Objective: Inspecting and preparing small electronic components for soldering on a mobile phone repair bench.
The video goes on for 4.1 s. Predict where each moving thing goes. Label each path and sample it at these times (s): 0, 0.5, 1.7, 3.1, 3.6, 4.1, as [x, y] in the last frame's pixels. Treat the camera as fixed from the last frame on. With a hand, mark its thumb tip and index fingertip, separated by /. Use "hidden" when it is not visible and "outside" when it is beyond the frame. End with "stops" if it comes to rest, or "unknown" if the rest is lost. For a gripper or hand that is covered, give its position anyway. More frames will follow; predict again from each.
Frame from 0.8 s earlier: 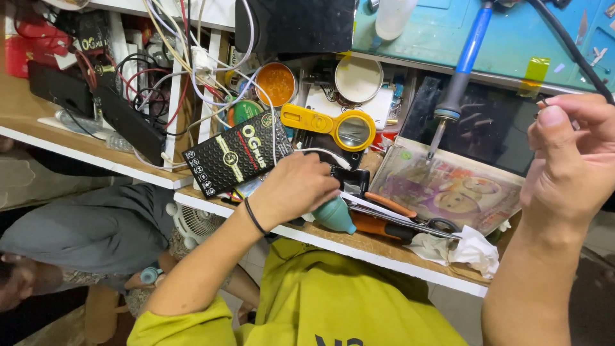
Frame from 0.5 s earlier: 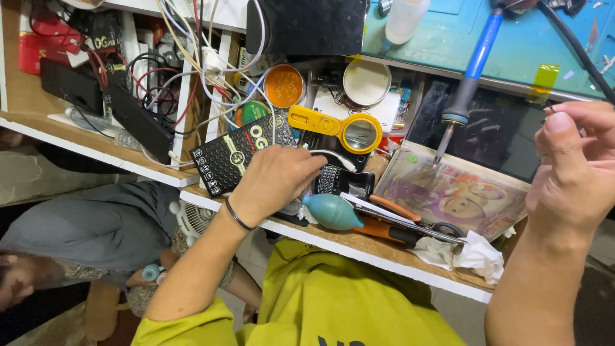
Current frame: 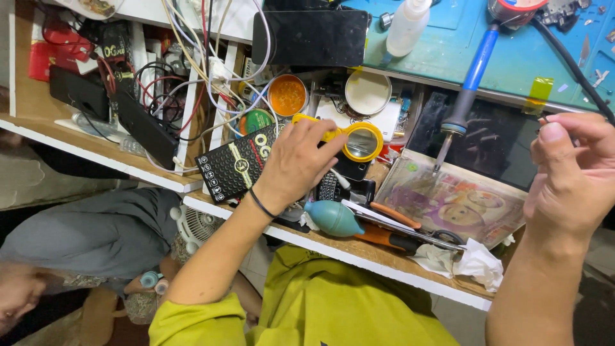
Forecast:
yellow magnifying glass: [338, 135] [333, 180] [331, 185] stops
tiny electronic component: [543, 120] [544, 117] hidden hidden hidden [492, 135]
phone screen with orange flex cable: [399, 227] [399, 227] [399, 227] [419, 205] [414, 211] [414, 211]
metal tweezers: hidden hidden hidden hidden [351, 222] [271, 132]
left hand: [331, 158]/[337, 140] [317, 181]/[324, 172] [375, 138]/[372, 129] [399, 233]/[396, 237] [364, 230]/[370, 212] [281, 138]/[278, 111]
right hand: [551, 124]/[559, 122] [550, 125]/[559, 122] outside unknown

